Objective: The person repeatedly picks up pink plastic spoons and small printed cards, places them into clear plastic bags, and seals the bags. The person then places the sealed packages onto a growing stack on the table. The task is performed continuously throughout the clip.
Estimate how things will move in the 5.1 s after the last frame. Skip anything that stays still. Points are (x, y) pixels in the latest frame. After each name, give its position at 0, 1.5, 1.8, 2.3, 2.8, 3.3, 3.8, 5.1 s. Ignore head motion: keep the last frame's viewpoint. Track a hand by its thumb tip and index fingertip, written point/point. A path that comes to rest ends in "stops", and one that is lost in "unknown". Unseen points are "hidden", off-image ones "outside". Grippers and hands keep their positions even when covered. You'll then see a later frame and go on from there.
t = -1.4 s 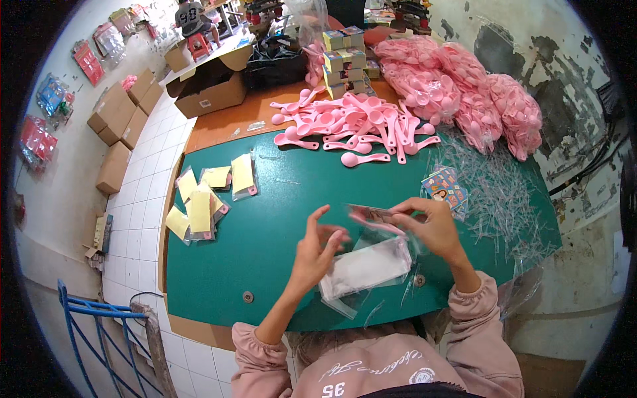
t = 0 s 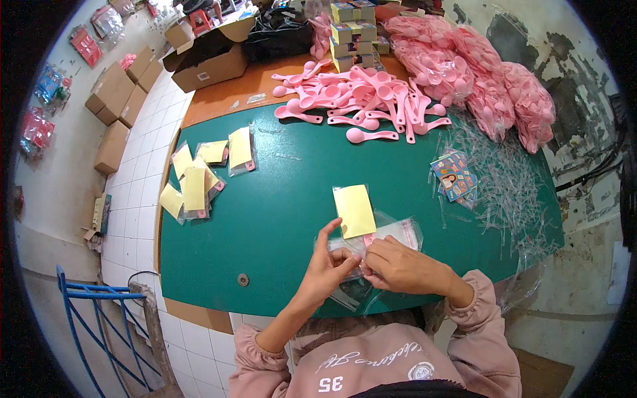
clear packet with pink spoon and yellow-backed card: (355, 217) (357, 240) (354, 240) (297, 215) (228, 181) stops
pink plastic spoon: (371, 135) (371, 135) (371, 135) (371, 135) (384, 164) (425, 196) (421, 197) (392, 225)
clear plastic bag: hidden hidden hidden hidden (365, 251) (384, 236) (376, 250) (377, 249)
left hand: (358, 256)/(342, 222) (350, 277)/(346, 274) (344, 275)/(338, 272) (288, 244)/(278, 219) (370, 228)/(369, 203) (380, 220)/(375, 195) (384, 231)/(383, 199) (381, 216)/(386, 200)
right hand: (369, 279)/(370, 267) (379, 265)/(383, 264) (376, 265)/(379, 258) (381, 224)/(377, 209) (400, 169)/(399, 161) (441, 183)/(446, 172) (439, 187)/(446, 173) (408, 207)/(416, 190)

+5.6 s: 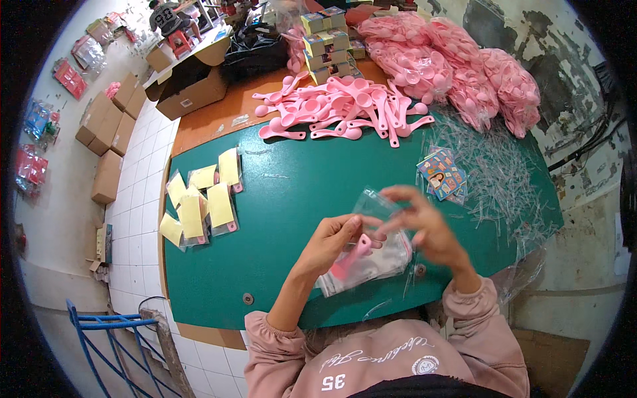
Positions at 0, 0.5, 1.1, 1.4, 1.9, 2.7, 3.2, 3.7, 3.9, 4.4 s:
pink plastic spoon: (351, 257) (351, 256) (356, 261) (353, 262) (353, 264) (359, 272) (369, 253) (360, 231) (369, 199) hidden
clear plastic bag: (358, 242) (361, 238) (367, 248) (363, 250) (363, 252) (367, 263) (373, 243) (359, 223) (371, 197) (352, 197)
printed card with yellow back: (443, 175) (447, 176) (439, 186) (415, 223) (411, 225) (395, 250) (376, 237) (355, 218) (366, 194) (352, 185)
left hand: (360, 217)/(379, 226) (357, 211)/(377, 215) (374, 227)/(389, 232) (371, 224)/(383, 231) (371, 226)/(381, 235) (380, 243)/(387, 241) (354, 246)/(357, 212) (337, 234)/(340, 202) (333, 214)/(319, 190) (340, 235)/(327, 210)
right hand: (405, 236)/(391, 210) (463, 175)/(466, 167) (454, 189)/(439, 175) (440, 208)/(421, 199) (434, 212)/(416, 200) (402, 237)/(395, 225) (392, 226)/(389, 215) (386, 217)/(387, 213) (382, 204)/(383, 195) (356, 243)/(352, 230)

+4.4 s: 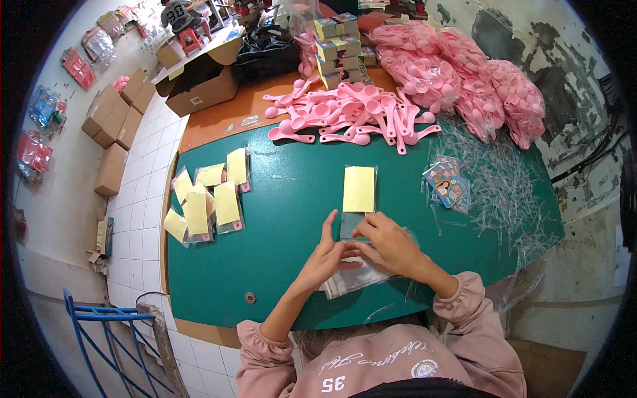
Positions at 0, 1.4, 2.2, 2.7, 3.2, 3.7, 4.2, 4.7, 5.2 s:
clear plastic bag: (358, 201) (359, 213) (366, 217) (363, 215) (364, 215) (220, 179) stops
printed card with yellow back: (358, 189) (358, 205) (364, 212) (362, 212) (363, 213) (218, 177) stops
pink plastic spoon: hidden hidden hidden hidden hidden hidden (400, 164) (432, 229) (426, 238)
left hand: (345, 238)/(332, 213) (348, 242)/(341, 210) (347, 251)/(357, 241) (353, 247)/(345, 246) (349, 241)/(349, 231) (352, 234)/(347, 218) (378, 242)/(378, 235) (383, 244)/(380, 233) (361, 229)/(355, 207)
right hand: (360, 247)/(357, 234) (373, 269)/(377, 259) (379, 242)/(383, 236) (379, 234)/(386, 232) (376, 239)/(376, 222) (402, 133)/(404, 120) (416, 170)/(413, 159) (454, 223)/(456, 213) (443, 231)/(446, 221)

